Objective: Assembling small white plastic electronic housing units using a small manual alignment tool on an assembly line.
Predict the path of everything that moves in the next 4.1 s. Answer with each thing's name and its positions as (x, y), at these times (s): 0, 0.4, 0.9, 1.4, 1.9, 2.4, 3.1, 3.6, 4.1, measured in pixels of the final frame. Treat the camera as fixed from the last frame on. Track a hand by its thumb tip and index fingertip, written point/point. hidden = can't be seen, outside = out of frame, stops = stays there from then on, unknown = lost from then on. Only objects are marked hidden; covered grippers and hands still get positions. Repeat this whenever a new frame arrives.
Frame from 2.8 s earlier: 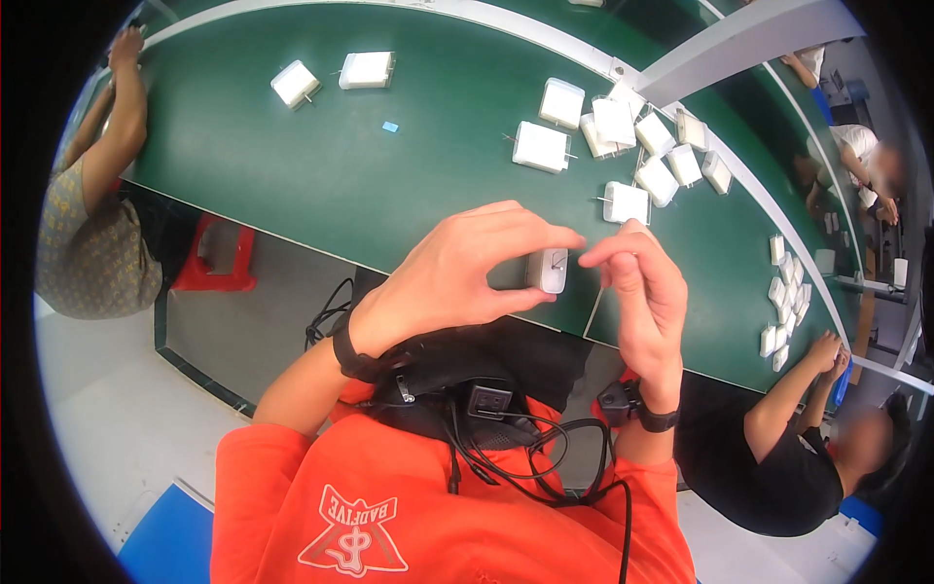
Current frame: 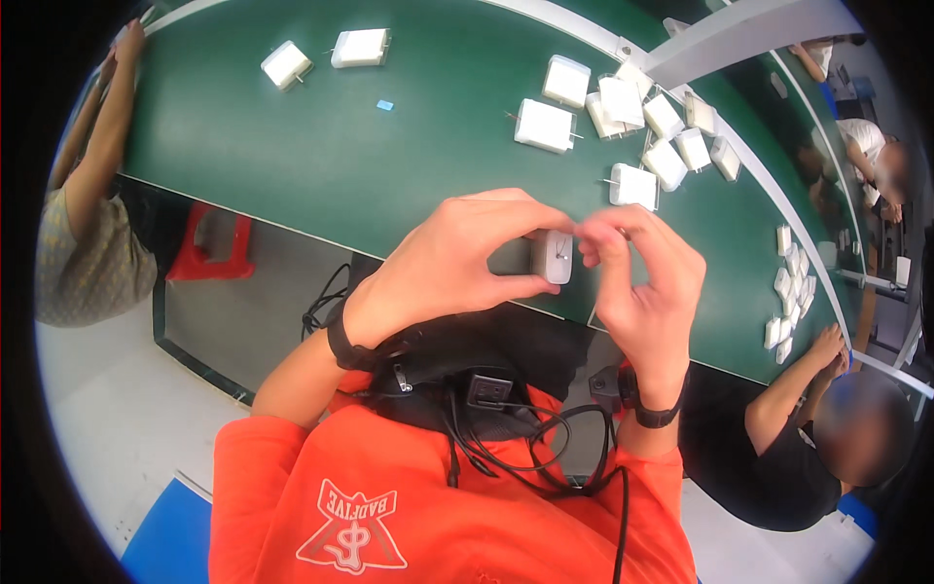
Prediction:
thin metal alignment tool: hidden (622, 227) (628, 227) (634, 227) (640, 228) (609, 251) (603, 249) (613, 245) (606, 241)
right hand: (593, 224)/(588, 228) (631, 191)/(617, 208) (601, 234)/(593, 246) (588, 255)/(567, 238) (627, 227)/(603, 217) (613, 245)/(602, 246) (589, 243)/(589, 246) (596, 239)/(597, 242) (603, 233)/(597, 238)

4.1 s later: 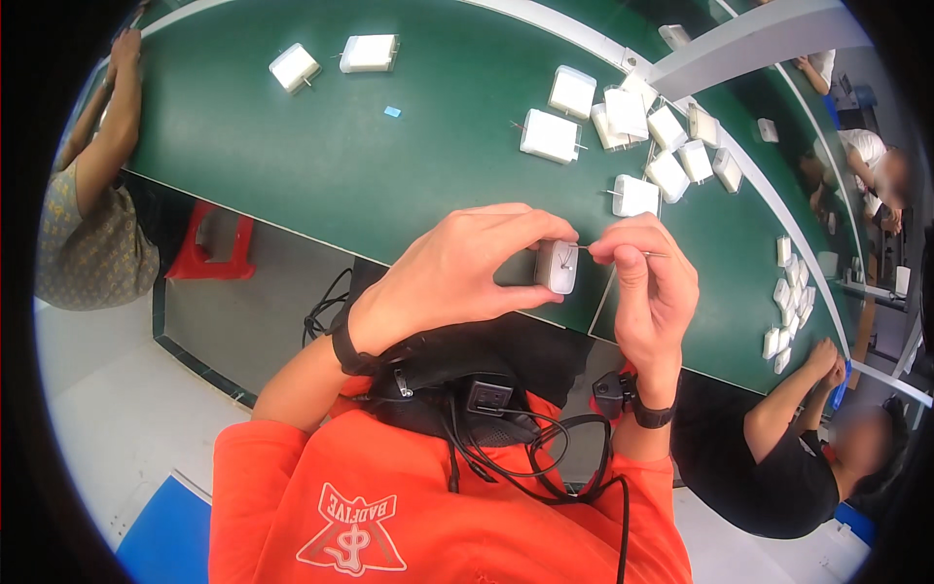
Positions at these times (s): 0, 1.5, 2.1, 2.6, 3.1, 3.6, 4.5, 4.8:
thin metal alignment tool: (610, 250) (640, 188) hidden hidden hidden hidden hidden hidden
left hand: (548, 290)/(569, 240) (548, 290)/(566, 237) (549, 298)/(564, 215) (551, 299)/(564, 216) (550, 299)/(565, 215) (543, 293)/(566, 243) stops
right hand: (607, 242)/(601, 247) (623, 179)/(609, 209) (566, 263)/(571, 246) (570, 259)/(562, 252) (576, 232)/(578, 227) (591, 241)/(597, 232) (580, 251)/(593, 236) (580, 251)/(589, 235)

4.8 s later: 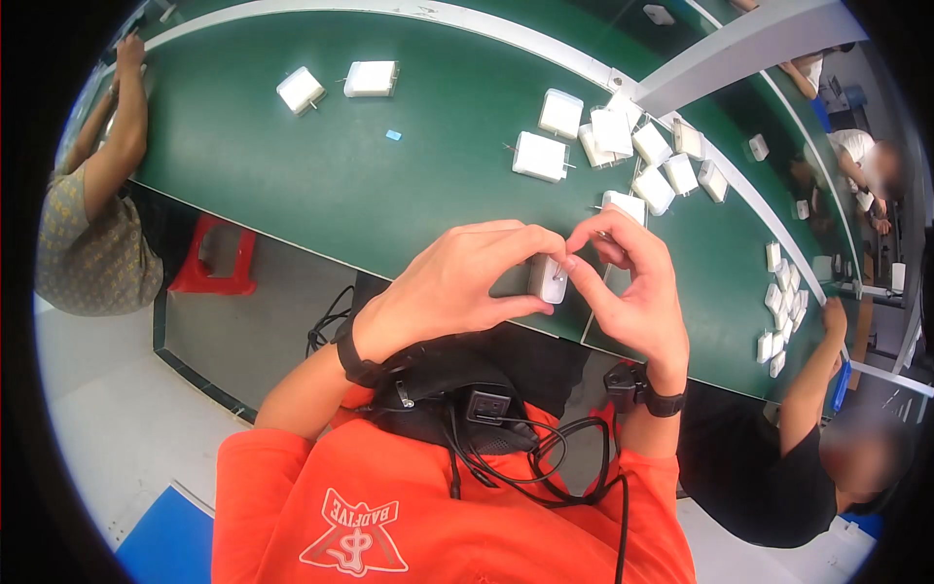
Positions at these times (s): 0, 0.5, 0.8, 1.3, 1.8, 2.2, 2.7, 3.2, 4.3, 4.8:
white plastic charger housing: (549, 279) (548, 279) (550, 278) (549, 279) (550, 279) (549, 279) (550, 279) (550, 278) (552, 278) (844, 129)
thin metal alignment tool: hidden hidden (627, 238) (606, 255) (607, 258) (606, 256) (606, 253) (604, 261) (648, 264) (627, 276)
right hand: (569, 264)/(578, 248) (568, 258)/(576, 249) (608, 231)/(590, 232) (590, 252)/(582, 255) (597, 250)/(586, 257) (595, 251)/(583, 256) (592, 250)/(584, 254) (584, 256)/(579, 257) (649, 251)/(629, 264) (620, 263)/(609, 275)

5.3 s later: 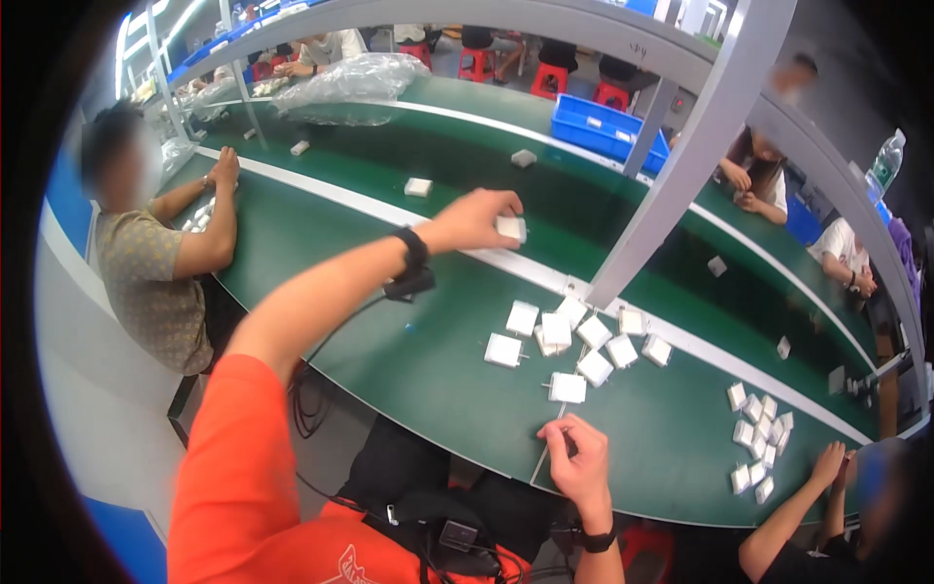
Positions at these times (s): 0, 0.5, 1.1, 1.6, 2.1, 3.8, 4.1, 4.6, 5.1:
white plastic charger housing: (511, 229) (558, 213) stops
white plastic charger housing: (417, 187) (417, 187) (437, 195) (469, 396) (499, 418) stops
left hand: (518, 242)/(517, 216) (533, 241)/(538, 199) (439, 204)/(442, 188) (465, 422)/(486, 390) (508, 446)/(517, 417) (507, 451)/(525, 423) stops
right hand: (552, 427)/(547, 436) (552, 428)/(548, 435) (559, 421)/(556, 430) (569, 423)/(561, 436) (543, 435)/(545, 436) (527, 446)/(531, 437) (534, 446)/(538, 438) (530, 446)/(533, 438) (527, 448)/(528, 437)

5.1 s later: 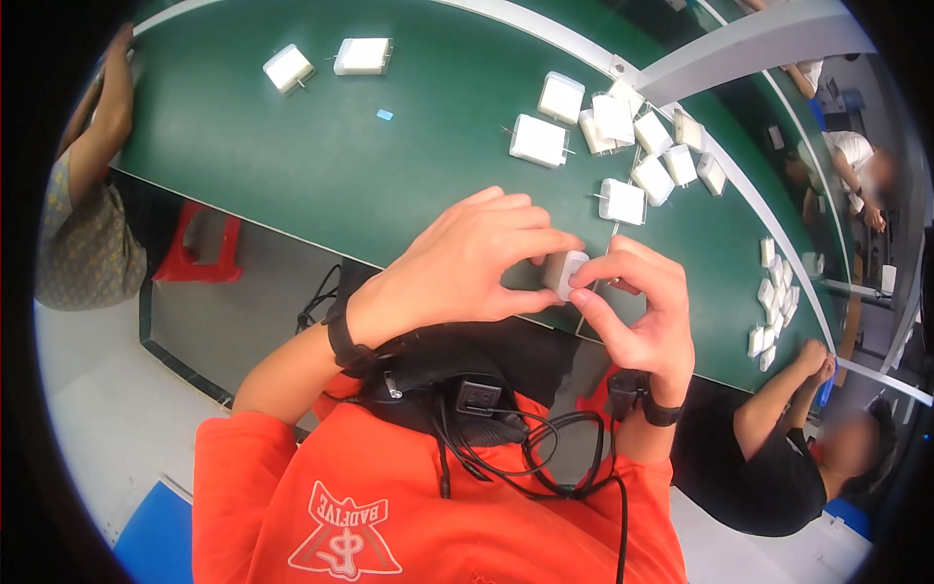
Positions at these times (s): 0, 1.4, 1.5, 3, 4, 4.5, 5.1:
right hand: (579, 292)/(583, 278) (595, 269)/(601, 261) (593, 272)/(600, 263) (612, 248)/(599, 246) (613, 250)/(601, 254) stops

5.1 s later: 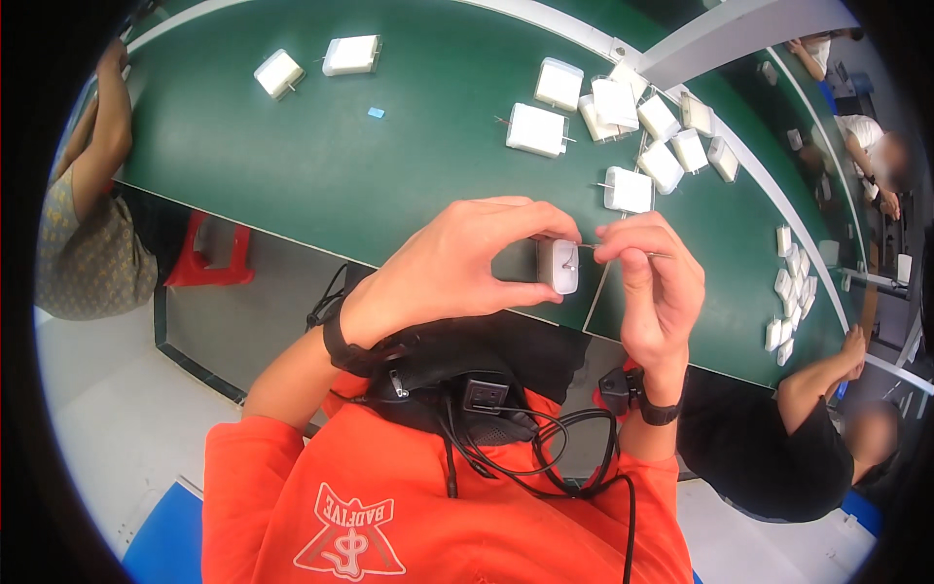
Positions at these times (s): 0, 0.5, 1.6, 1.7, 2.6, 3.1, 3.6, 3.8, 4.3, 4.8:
thin metal alignment tool: (622, 250) (619, 244) hidden hidden hidden (641, 242) (632, 252) (630, 248) (625, 250) (618, 250)
right hand: (615, 243)/(606, 248) (594, 238)/(595, 244) (586, 281)/(567, 273) (582, 283)/(569, 272) (588, 283)/(583, 269) (604, 255)/(606, 242) (631, 243)/(614, 241) (622, 241)/(607, 245) (606, 244)/(600, 249) (590, 245)/(586, 245)

